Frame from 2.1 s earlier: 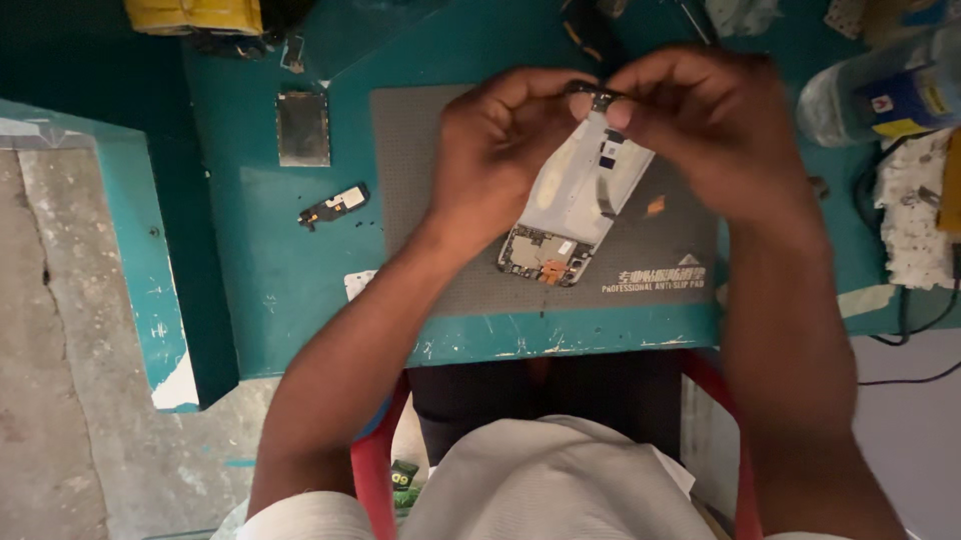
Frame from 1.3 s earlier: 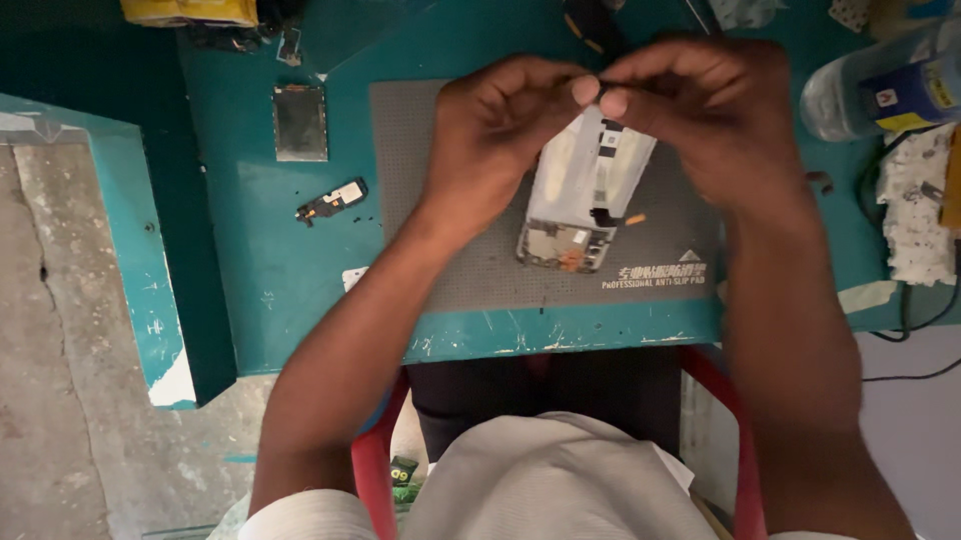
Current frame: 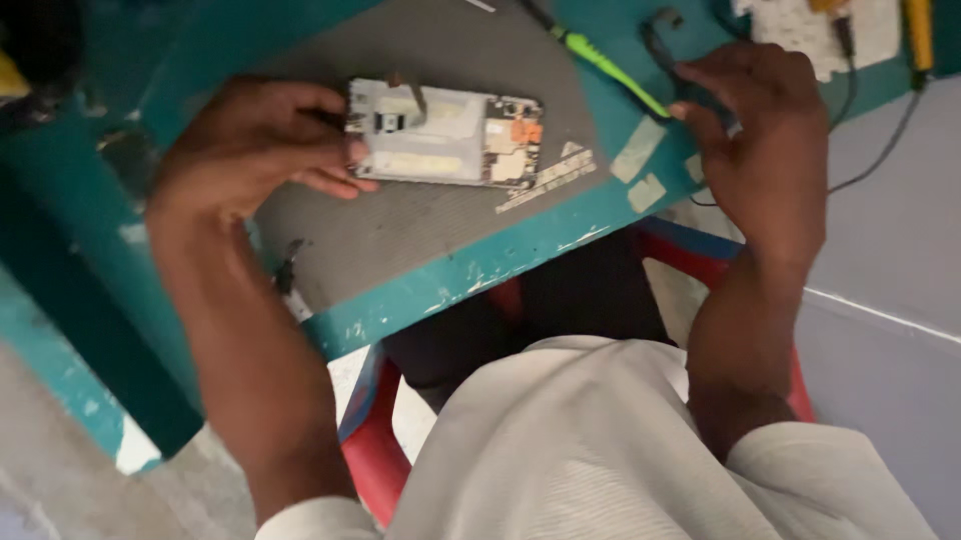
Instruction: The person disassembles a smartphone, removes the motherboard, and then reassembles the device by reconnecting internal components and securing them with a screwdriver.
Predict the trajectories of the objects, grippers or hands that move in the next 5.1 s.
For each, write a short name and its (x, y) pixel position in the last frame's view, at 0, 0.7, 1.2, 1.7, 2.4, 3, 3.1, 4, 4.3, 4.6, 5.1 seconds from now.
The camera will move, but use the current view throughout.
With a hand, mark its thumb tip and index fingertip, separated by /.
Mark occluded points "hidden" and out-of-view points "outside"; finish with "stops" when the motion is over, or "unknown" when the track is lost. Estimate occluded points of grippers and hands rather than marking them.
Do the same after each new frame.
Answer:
opened smartphone chassis: (444, 135) (452, 138) (435, 141) (421, 169) (424, 168) (413, 174) (410, 177) (376, 175) stops
black flex ribbon cable: (661, 52) (650, 54) (656, 38) (612, 94) (450, 194) (373, 87) (338, 98) (371, 294) (414, 313) (418, 315) (421, 292)
left hand: (358, 156)/(357, 113) (368, 161)/(364, 126) (349, 167)/(351, 139) (347, 209)/(325, 215) (326, 198)/(318, 143) (435, 265)/(375, 243) (458, 263)/(398, 258) (396, 308)/(410, 262) (402, 307)/(409, 286) (367, 321)/(382, 299) (362, 322)/(375, 290)
right hand: (686, 106)/(687, 73) (684, 101)/(676, 90) (717, 55)/(701, 56) (643, 97)/(647, 73) (472, 235)/(462, 214) (406, 104)/(396, 73) (358, 99)/(363, 94) (418, 318)/(397, 319) (445, 353)/(430, 347) (461, 322)/(454, 323) (473, 266)/(462, 259)

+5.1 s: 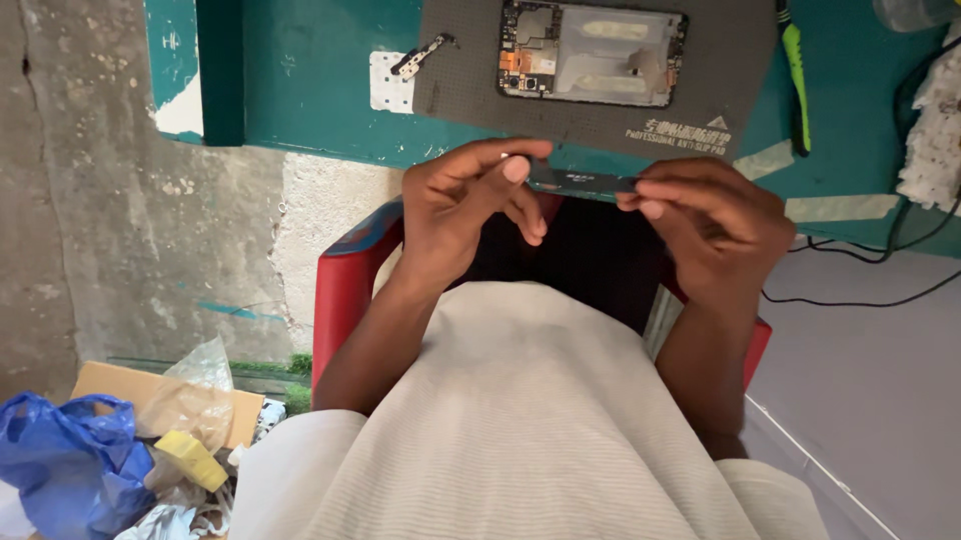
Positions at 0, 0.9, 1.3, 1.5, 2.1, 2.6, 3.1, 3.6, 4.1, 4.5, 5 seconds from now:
black flex ribbon cable: (580, 181) (606, 174) (609, 175) (608, 183) (609, 190) (626, 185) (628, 188) (659, 211) (679, 232) (625, 241) (604, 208)
left hand: (517, 166)/(542, 148) (532, 177)/(545, 144) (538, 188)/(548, 145) (535, 186)/(546, 150) (539, 189)/(545, 155) (557, 199)/(562, 171) (563, 210)/(568, 184) (612, 250)/(616, 239) (613, 231)/(613, 192) (601, 218)/(603, 197) (588, 183)/(580, 168)
right hand: (643, 192)/(649, 179) (682, 177)/(693, 151) (683, 177)/(692, 158) (682, 185)/(694, 161) (686, 198)/(698, 174) (704, 194)/(717, 169) (712, 180)/(731, 149) (719, 179)/(744, 145) (674, 186)/(715, 128) (621, 217)/(637, 158) (622, 208)/(617, 179)

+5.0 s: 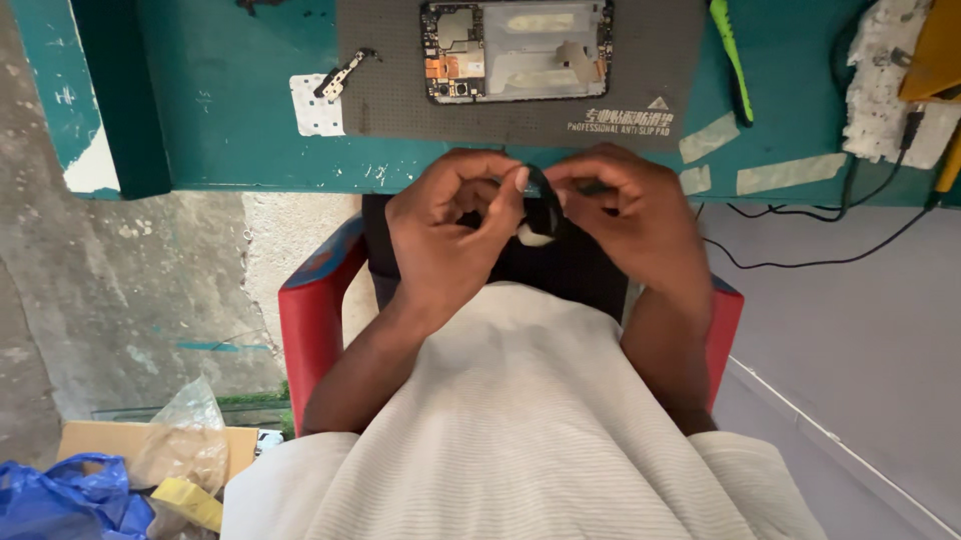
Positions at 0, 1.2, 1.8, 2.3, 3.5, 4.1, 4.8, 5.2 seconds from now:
black flex ribbon cable: (544, 202) (544, 175) (550, 165) (566, 24) outside outside outside (568, 1)
left hand: (521, 180)/(511, 166) (488, 172)/(493, 163) (477, 173)/(479, 164) (489, 43)/(494, 19) (470, 11)/outside (526, 18)/outside outside outside
right hand: (563, 199)/(554, 170) (593, 191)/(589, 169) (616, 172)/(628, 158) (648, 25)/(655, 10) (597, 23)/outside outside outside (585, 49)/outside

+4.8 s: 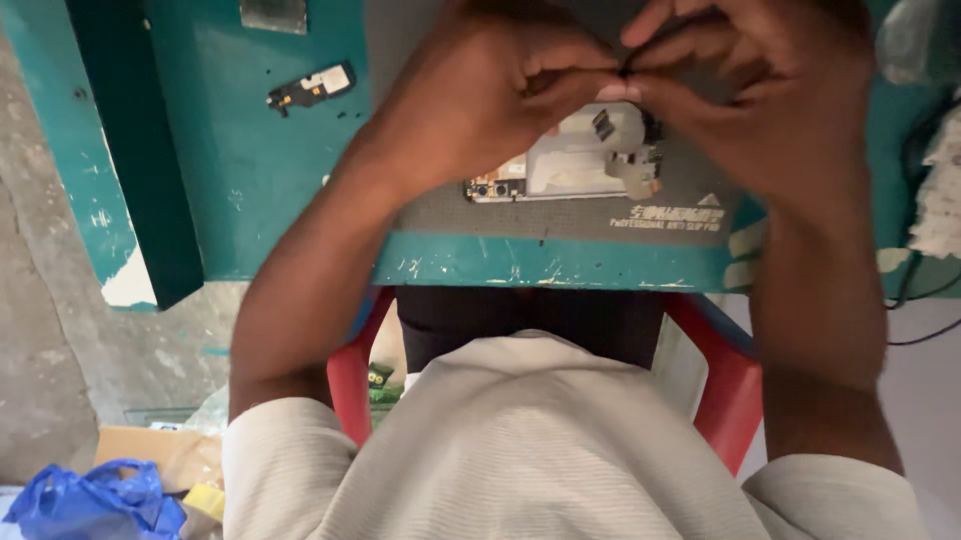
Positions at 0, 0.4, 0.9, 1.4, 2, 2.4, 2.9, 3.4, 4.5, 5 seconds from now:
black flex ribbon cable: (616, 90) (612, 130) (594, 148) (584, 139) (590, 139) (592, 141) (594, 143) (594, 144) (599, 143) (603, 145)
left hand: (628, 88)/(613, 71) (570, 109)/(560, 100) (525, 133)/(515, 131) (531, 131)/(514, 103) (525, 136)/(508, 126) (535, 134)/(520, 109) (542, 121)/(549, 115) (541, 124)/(545, 113) (528, 121)/(559, 124) (533, 128)/(558, 135)
right hand: (636, 84)/(657, 24) (629, 165)/(611, 99) (656, 164)/(640, 135) (638, 158)/(634, 132) (644, 152)/(639, 132) (647, 159)/(638, 136) (645, 156)/(635, 134) (645, 152)/(634, 133) (677, 148)/(667, 136) (673, 144)/(670, 129)

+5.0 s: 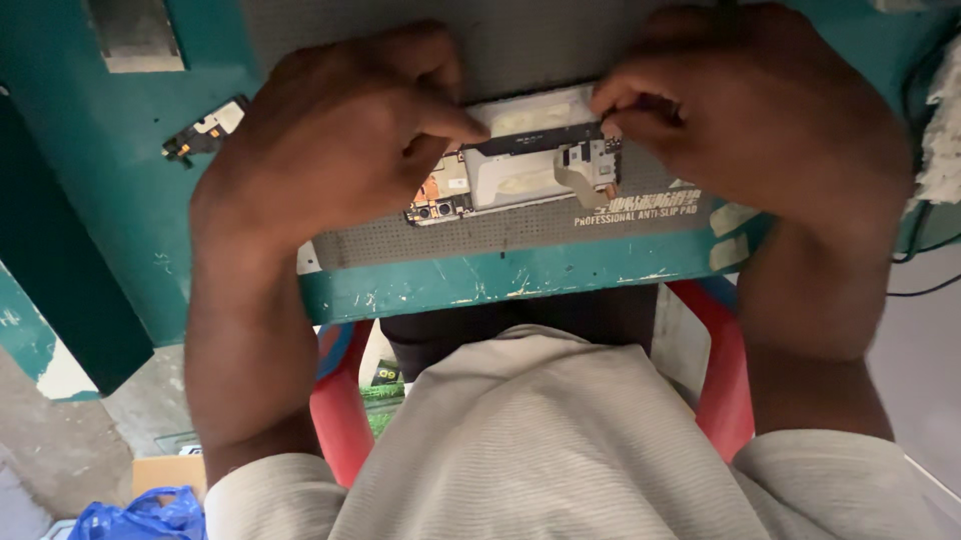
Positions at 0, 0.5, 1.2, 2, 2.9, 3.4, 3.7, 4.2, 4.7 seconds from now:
black flex ribbon cable: (533, 139) (535, 140) (572, 114) (606, 121) (613, 123) (621, 120) (621, 122) hidden hidden
left hand: (448, 136)/(478, 138) (446, 143)/(482, 139) (559, 140)/(596, 112) (570, 153)/(595, 132) (600, 144)/(619, 129) (610, 142)/(633, 131) (614, 142)/(639, 128) (607, 148)/(639, 130) (603, 151)/(633, 136)
right hand: (614, 123)/(609, 105) (616, 112)/(610, 101) (623, 105)/(618, 90) (632, 101)/(627, 76) stops

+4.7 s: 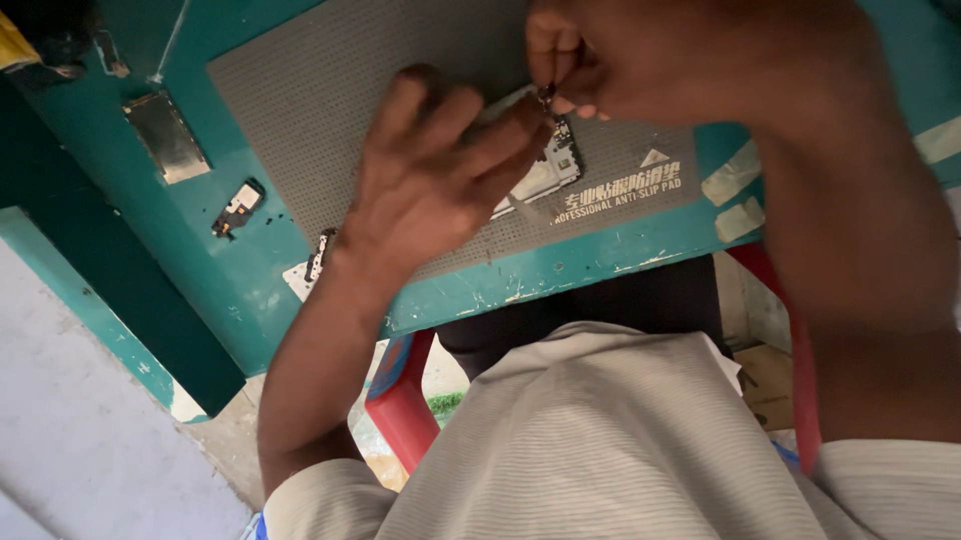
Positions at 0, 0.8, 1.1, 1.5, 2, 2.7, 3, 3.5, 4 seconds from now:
left hand: (523, 154)/(540, 135) (523, 156)/(532, 134) (523, 157)/(530, 140) (516, 156)/(527, 144) (516, 169)/(535, 135) (513, 159)/(532, 144) (509, 161)/(527, 139) (497, 159)/(533, 135) (473, 166)/(498, 165)
right hand: (557, 91)/(552, 72) (557, 94)/(547, 72) (554, 97)/(541, 74) (564, 102)/(549, 83) (562, 108)/(546, 80) (553, 130)/(544, 89) (545, 109)/(541, 84) (550, 111)/(549, 65) (575, 41)/(576, 37)

